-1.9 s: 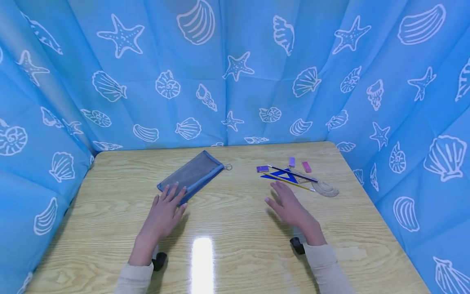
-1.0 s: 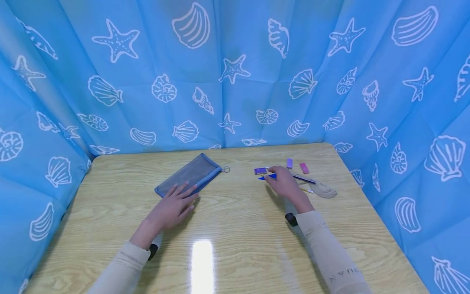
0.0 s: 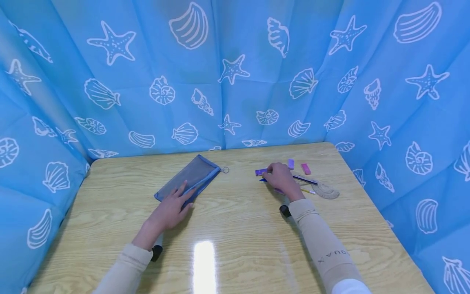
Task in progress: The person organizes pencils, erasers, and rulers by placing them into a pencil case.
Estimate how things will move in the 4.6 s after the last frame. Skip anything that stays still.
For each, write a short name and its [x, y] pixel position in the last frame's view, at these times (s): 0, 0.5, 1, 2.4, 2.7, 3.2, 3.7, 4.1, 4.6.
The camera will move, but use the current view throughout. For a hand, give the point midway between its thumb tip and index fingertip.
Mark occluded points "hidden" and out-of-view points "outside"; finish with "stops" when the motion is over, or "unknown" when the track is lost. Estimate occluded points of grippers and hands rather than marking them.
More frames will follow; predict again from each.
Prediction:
left hand: [200, 194] [202, 194] [204, 197] [200, 192] [197, 189] [195, 186] [186, 180] [182, 177] [181, 173]
right hand: [268, 171] [263, 172] [261, 174] [260, 171] [260, 171] [262, 173] [262, 174] stops

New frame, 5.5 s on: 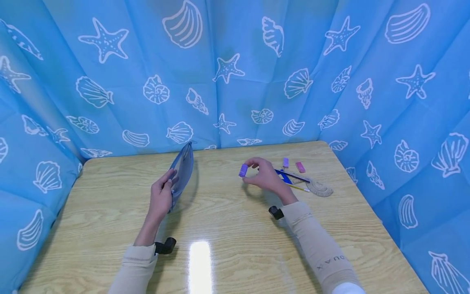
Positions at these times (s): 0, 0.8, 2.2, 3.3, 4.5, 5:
blue mesh pencil case: [181, 173] [190, 177] [197, 181] stops
purple eraser: [243, 170] [227, 169] [205, 167] [198, 180] stops
left hand: [177, 172] [185, 177] [193, 179] stops
right hand: [246, 172] [232, 171] [210, 168] [211, 164] [242, 180] [260, 184]

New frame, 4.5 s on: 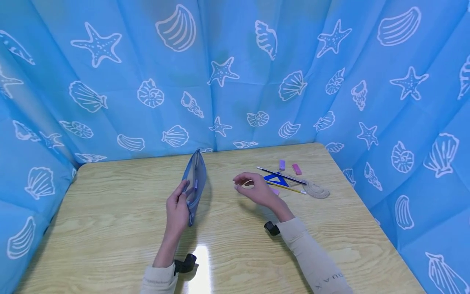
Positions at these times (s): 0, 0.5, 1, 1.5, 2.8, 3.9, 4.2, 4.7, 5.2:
light pink eraser: [275, 192] [275, 192] [275, 192] [275, 192] [271, 192] [269, 191] [269, 189] [264, 190] [261, 190]
right hand: [238, 182] [256, 186] [269, 190] [278, 191] [275, 193] [275, 190] [275, 189] [271, 189] [267, 190]

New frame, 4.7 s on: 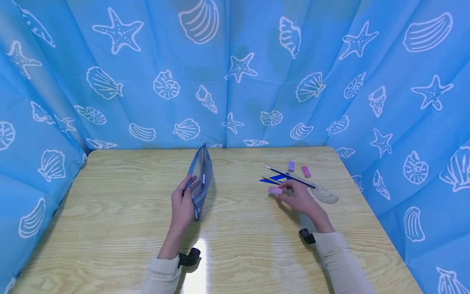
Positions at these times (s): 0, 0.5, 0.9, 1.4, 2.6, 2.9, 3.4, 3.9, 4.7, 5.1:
blue mesh pencil case: [201, 179] [204, 179] [204, 179] [204, 180] [208, 180] [208, 181] [209, 182] stops
light pink eraser: [275, 190] [272, 191] [268, 188] [259, 183] [239, 173] [233, 170] [223, 163] [222, 159] stops
left hand: [195, 179] [197, 179] [197, 179] [197, 180] [202, 180] stops
right hand: [280, 190] [276, 191] [273, 189] [264, 184] [244, 173] [239, 171] [230, 163] [228, 159] [224, 159] [224, 160]

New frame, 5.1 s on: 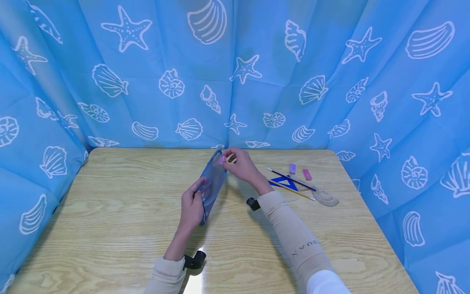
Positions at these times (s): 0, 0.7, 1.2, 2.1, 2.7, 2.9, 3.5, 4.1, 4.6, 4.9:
light pink eraser: [222, 159] [213, 172] stops
right hand: [226, 160] [231, 159] [239, 170] [278, 185] [290, 182] stops

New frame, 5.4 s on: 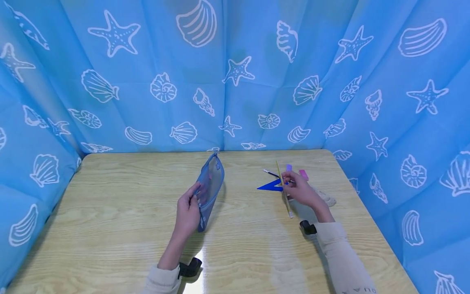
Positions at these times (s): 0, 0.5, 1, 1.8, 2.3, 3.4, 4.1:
yellow pencil: [283, 189] [280, 187] [268, 188] [259, 189] [251, 186] [239, 165] [230, 162]
right hand: [284, 181] [280, 181] [270, 181] [262, 180] [256, 177] [242, 162] [235, 158]

